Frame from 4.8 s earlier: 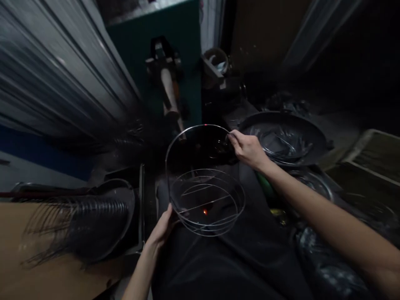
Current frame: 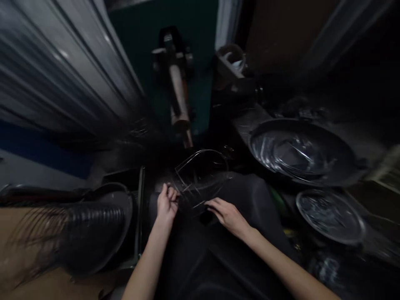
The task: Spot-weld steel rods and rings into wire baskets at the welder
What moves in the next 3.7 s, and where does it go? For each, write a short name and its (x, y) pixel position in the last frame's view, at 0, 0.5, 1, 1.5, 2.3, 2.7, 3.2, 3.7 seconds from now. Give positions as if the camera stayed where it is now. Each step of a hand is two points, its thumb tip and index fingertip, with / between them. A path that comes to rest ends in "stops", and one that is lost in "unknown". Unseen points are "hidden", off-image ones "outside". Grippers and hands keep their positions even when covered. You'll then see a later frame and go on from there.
round wire basket with arched handle: (199, 179) (198, 183) (197, 187) (176, 172) (169, 170) (167, 170) (166, 170) (166, 174)
small steel piece: hidden hidden hidden (226, 173) (190, 155) (188, 153) (186, 151) (183, 150)
right hand: (213, 205)/(207, 203) (313, 207)/(315, 202) (338, 207)/(338, 204) (226, 175)/(227, 174) (190, 157)/(194, 157) (188, 156)/(193, 155) (187, 152)/(191, 152) (203, 161)/(208, 158)

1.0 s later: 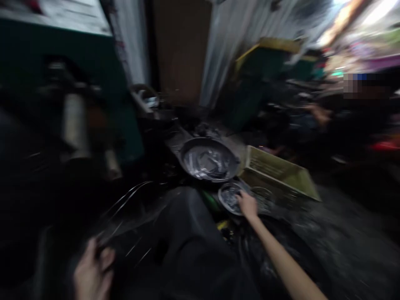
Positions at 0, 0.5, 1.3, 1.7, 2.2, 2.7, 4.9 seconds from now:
round wire basket with arched handle: (128, 229) (92, 224) (80, 224) (77, 225) (73, 227) (73, 234) hidden
small steel piece: hidden (158, 200) (111, 195) (107, 193) (105, 190) (100, 191) hidden
left hand: (99, 242)/(101, 242) (74, 239)/(88, 234) (71, 245)/(79, 241) (68, 243)/(78, 239) (55, 242)/(70, 238) (47, 245)/(67, 239) unknown
right hand: (236, 195)/(237, 194) (157, 203)/(160, 200) (109, 198)/(118, 195) (105, 197)/(117, 193) (105, 193)/(112, 190) (128, 196)/(135, 191) unknown

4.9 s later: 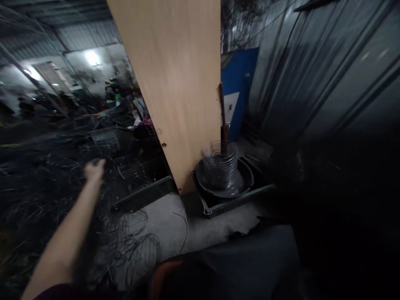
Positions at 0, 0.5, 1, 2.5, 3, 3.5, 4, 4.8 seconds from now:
round wire basket: (212, 158) (218, 151) (359, 247) outside outside outside outside outside

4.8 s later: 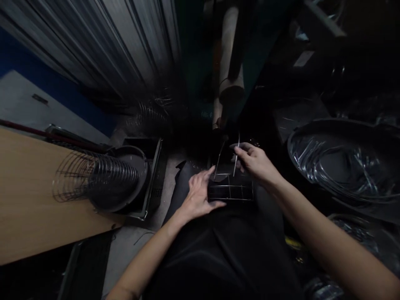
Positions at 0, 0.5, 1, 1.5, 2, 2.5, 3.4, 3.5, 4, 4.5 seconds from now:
round wire basket: (230, 188) (224, 163) (220, 149) (217, 142) (221, 144) (224, 146) (224, 146) (224, 146) (224, 146) (223, 149)
curved steel rod: (237, 150) (232, 130) (232, 131) (232, 128) (226, 125) (228, 132) (228, 132) (228, 132) (228, 132) (225, 130)
curved steel rod: hidden hidden hidden hidden hidden hidden hidden (363, 144) (318, 148) (241, 118)
left hand: (225, 197)/(216, 166) (216, 164)/(208, 139) (213, 150)/(203, 121) (212, 144)/(204, 112) (210, 141)/(208, 121) (195, 182)/(192, 169) (313, 208)/(324, 207) (320, 203)/(334, 196) (290, 175)/(295, 183) (211, 147)/(208, 112)
right hand: (232, 147)/(232, 150) (227, 119)/(228, 121) (223, 109)/(228, 111) (221, 106)/(227, 108) (243, 103)/(239, 105) (342, 183)/(340, 181) (356, 146)/(355, 148) (363, 133)/(356, 137) (337, 114)/(341, 122) (242, 103)/(241, 102)

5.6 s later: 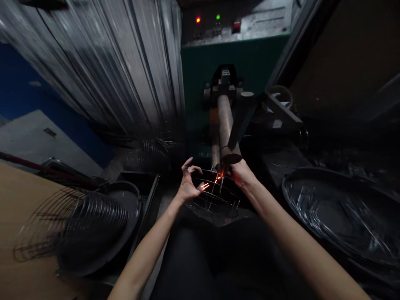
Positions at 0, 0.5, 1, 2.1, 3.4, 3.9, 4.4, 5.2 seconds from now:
round wire basket: (216, 194) (230, 213) (244, 275) (231, 269) (232, 222) (224, 197) (225, 191) (225, 192)
curved steel rod: (214, 179) (226, 174) (237, 179) (220, 193) (228, 169) hidden hidden hidden
curved steel rod: (223, 178) (245, 173) (247, 184) (227, 199) (240, 170) (240, 166) hidden hidden
left hand: (203, 183)/(192, 159) (221, 218)/(227, 197) (216, 223)/(218, 201) (234, 221)/(234, 218) (215, 219)/(210, 199) (213, 194)/(207, 175) (212, 189)/(207, 167) (210, 187)/(202, 165)
right hand: (221, 155)/(226, 159) (244, 157)/(246, 163) (273, 202)/(265, 201) (238, 210)/(231, 206) (226, 186)/(233, 185) (226, 165)/(233, 166) (224, 162)/(232, 162) (228, 155)/(234, 160)

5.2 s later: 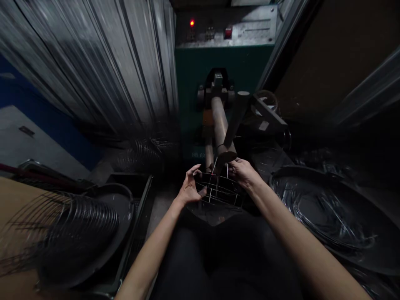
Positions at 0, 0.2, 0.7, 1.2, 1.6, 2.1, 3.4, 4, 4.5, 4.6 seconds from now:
round wire basket: (219, 192) (216, 192) (214, 190) (216, 195) (240, 213) outside outside outside (228, 283) (228, 280)
left hand: (204, 187)/(197, 166) (202, 187)/(194, 165) (199, 184)/(190, 162) (201, 192)/(198, 171) (219, 199)/(221, 193) (236, 220)/(230, 226) (214, 231)/(221, 219) (208, 190)/(207, 187) (209, 178)/(210, 176) (209, 177)/(211, 176)
right hand: (222, 156)/(228, 161) (219, 159)/(225, 161) (214, 158)/(222, 159) (225, 140)/(231, 148) (210, 209)/(205, 210) (321, 261)/(282, 229) (263, 246)/(244, 225) (239, 197)/(225, 187) (231, 182)/(225, 179) (230, 181)/(225, 180)

